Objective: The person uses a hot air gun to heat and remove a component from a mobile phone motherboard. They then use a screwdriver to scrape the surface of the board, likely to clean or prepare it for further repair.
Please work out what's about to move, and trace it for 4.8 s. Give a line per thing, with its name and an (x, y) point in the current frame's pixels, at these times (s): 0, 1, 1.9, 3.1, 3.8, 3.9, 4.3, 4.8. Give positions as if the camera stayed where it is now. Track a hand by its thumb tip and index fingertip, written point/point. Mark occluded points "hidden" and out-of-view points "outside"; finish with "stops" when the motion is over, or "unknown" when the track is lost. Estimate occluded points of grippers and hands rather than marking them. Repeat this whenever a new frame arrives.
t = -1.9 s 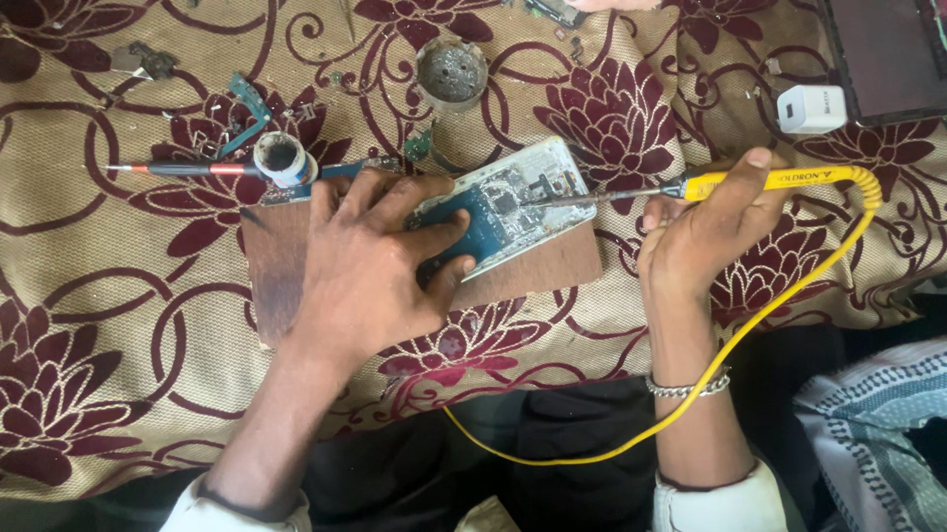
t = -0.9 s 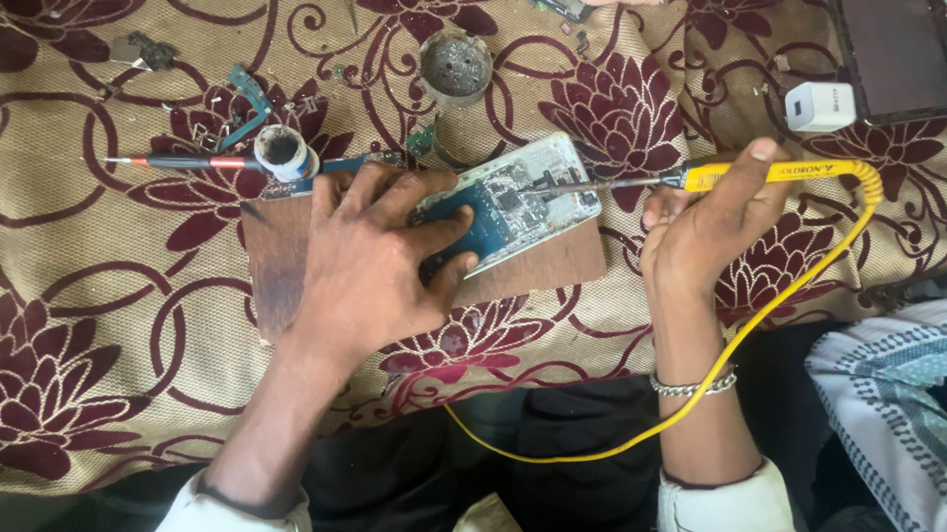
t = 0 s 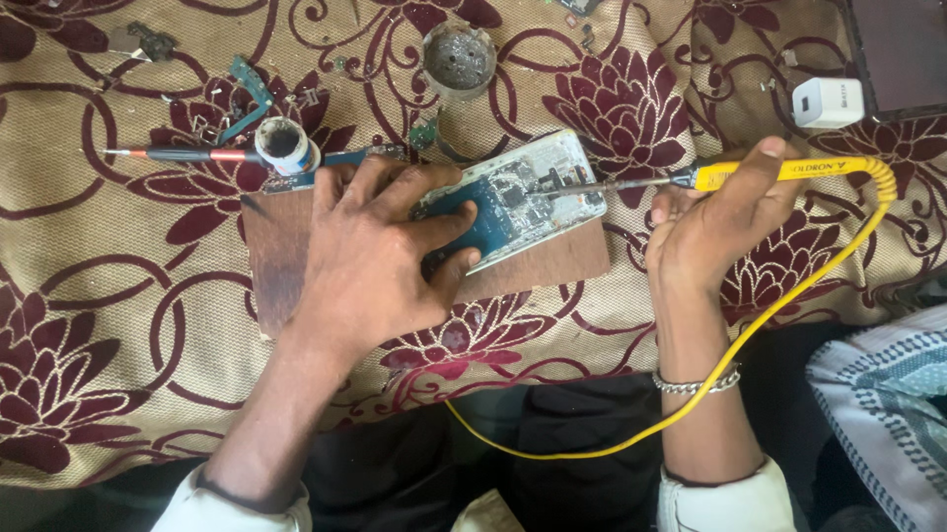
yellow soldering iron: (713, 176) (701, 170) (684, 160) (681, 157) (681, 159) (681, 159) (690, 158) (718, 174)
right hand: (787, 146)/(763, 153) (773, 147)/(738, 163) (746, 137)/(711, 150) (747, 134)/(713, 150) (753, 140)/(721, 148) (753, 140)/(721, 148) (767, 145)/(729, 146) (794, 146)/(769, 155)

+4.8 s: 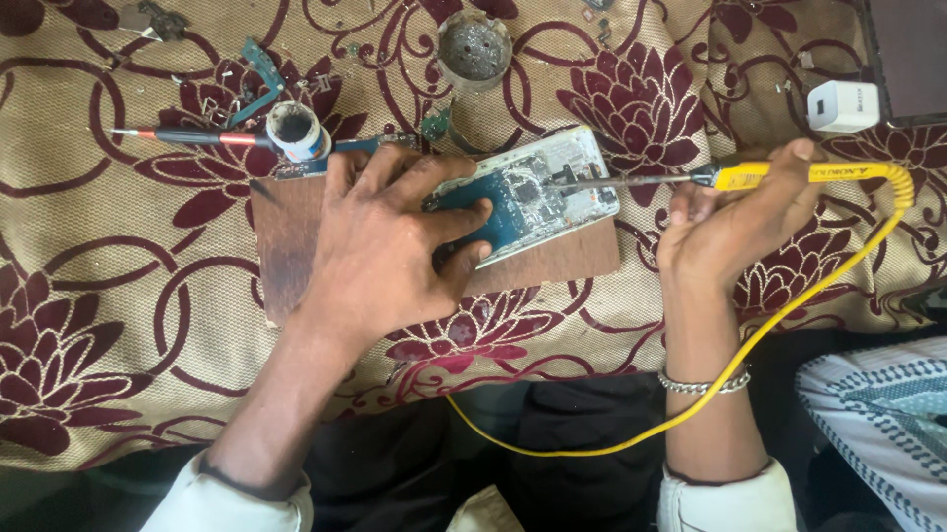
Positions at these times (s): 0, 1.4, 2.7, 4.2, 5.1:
yellow soldering iron: (734, 176) (714, 163) (737, 178) (718, 170) (702, 160)
right hand: (814, 151)/(787, 159) (784, 136)/(755, 146) (816, 152)/(799, 150) (790, 146)/(762, 154) (772, 134)/(732, 153)

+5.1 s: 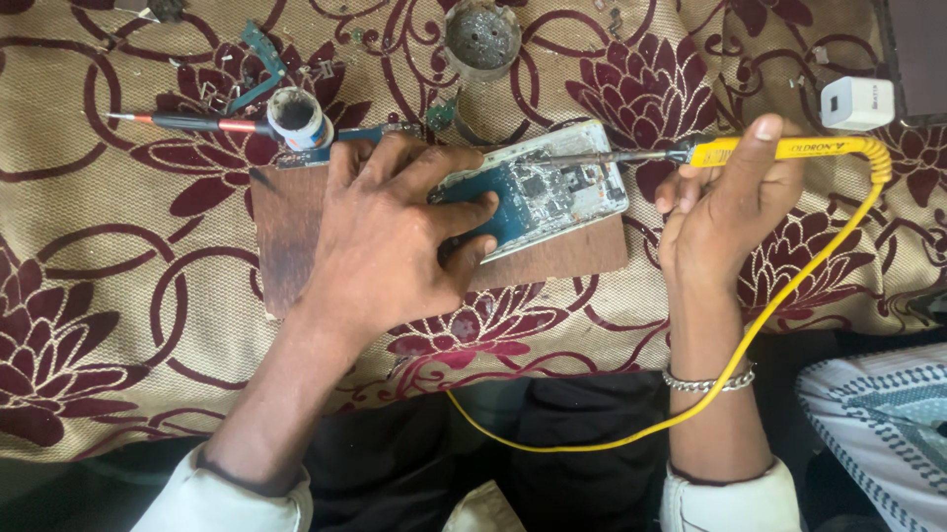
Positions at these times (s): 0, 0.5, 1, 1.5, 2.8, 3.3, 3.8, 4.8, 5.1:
yellow soldering iron: (709, 154) (730, 161) (721, 157) (715, 154) (729, 162) (714, 155) (735, 159) (732, 163) (725, 158)
right hand: (781, 127)/(739, 147) (811, 134)/(776, 151) (802, 130)/(752, 162) (793, 123)/(742, 161) (811, 131)/(768, 152) (793, 126)/(745, 159) (822, 133)/(781, 136) (808, 136)/(784, 146) (802, 125)/(752, 158)

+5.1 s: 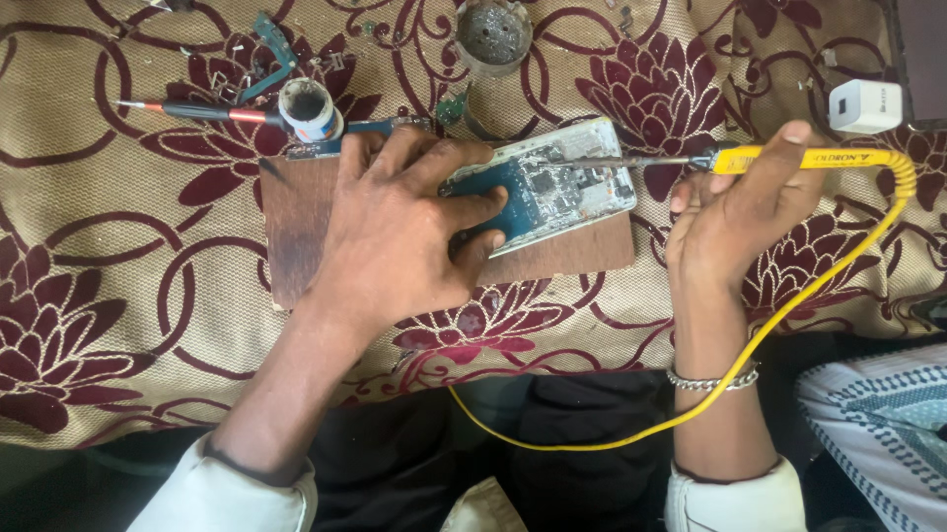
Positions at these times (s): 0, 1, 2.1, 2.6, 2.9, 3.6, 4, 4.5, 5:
yellow soldering iron: (731, 161) (749, 169) (746, 165) (748, 166) (743, 162) (728, 151) (720, 147) (746, 157) (737, 155)
right hand: (808, 129)/(758, 161) (838, 150)/(809, 152) (837, 140)/(800, 147) (829, 141)/(798, 145) (830, 138)/(793, 146) (809, 121)/(753, 154) (805, 122)/(753, 141) (838, 133)/(797, 139) (823, 126)/(784, 150)

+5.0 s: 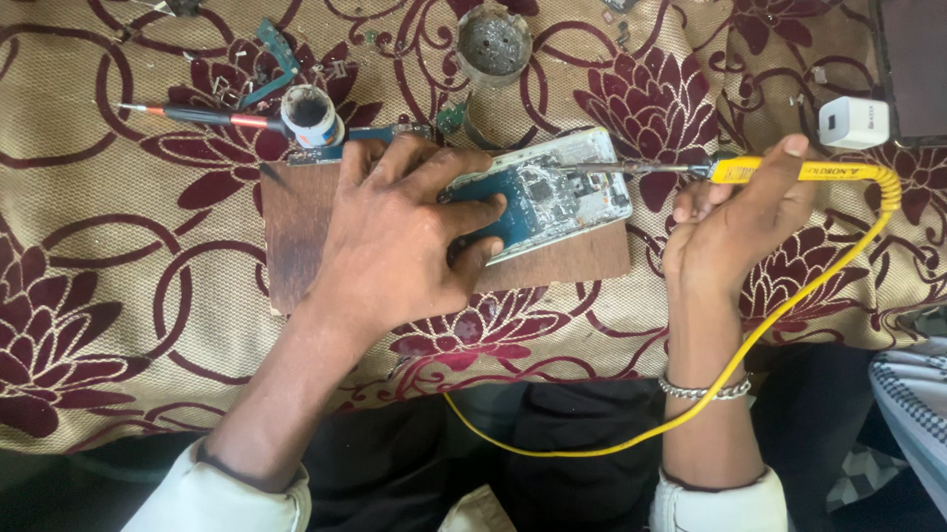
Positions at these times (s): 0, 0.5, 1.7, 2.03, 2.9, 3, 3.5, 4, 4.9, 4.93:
right hand: (811, 145)/(774, 166) (805, 144)/(758, 177) (806, 143)/(765, 161) (804, 143)/(761, 164) (812, 140)/(761, 155) (822, 147)/(776, 149) (821, 149)/(784, 167) (812, 144)/(770, 177) (822, 146)/(768, 147) (823, 146)/(770, 147)

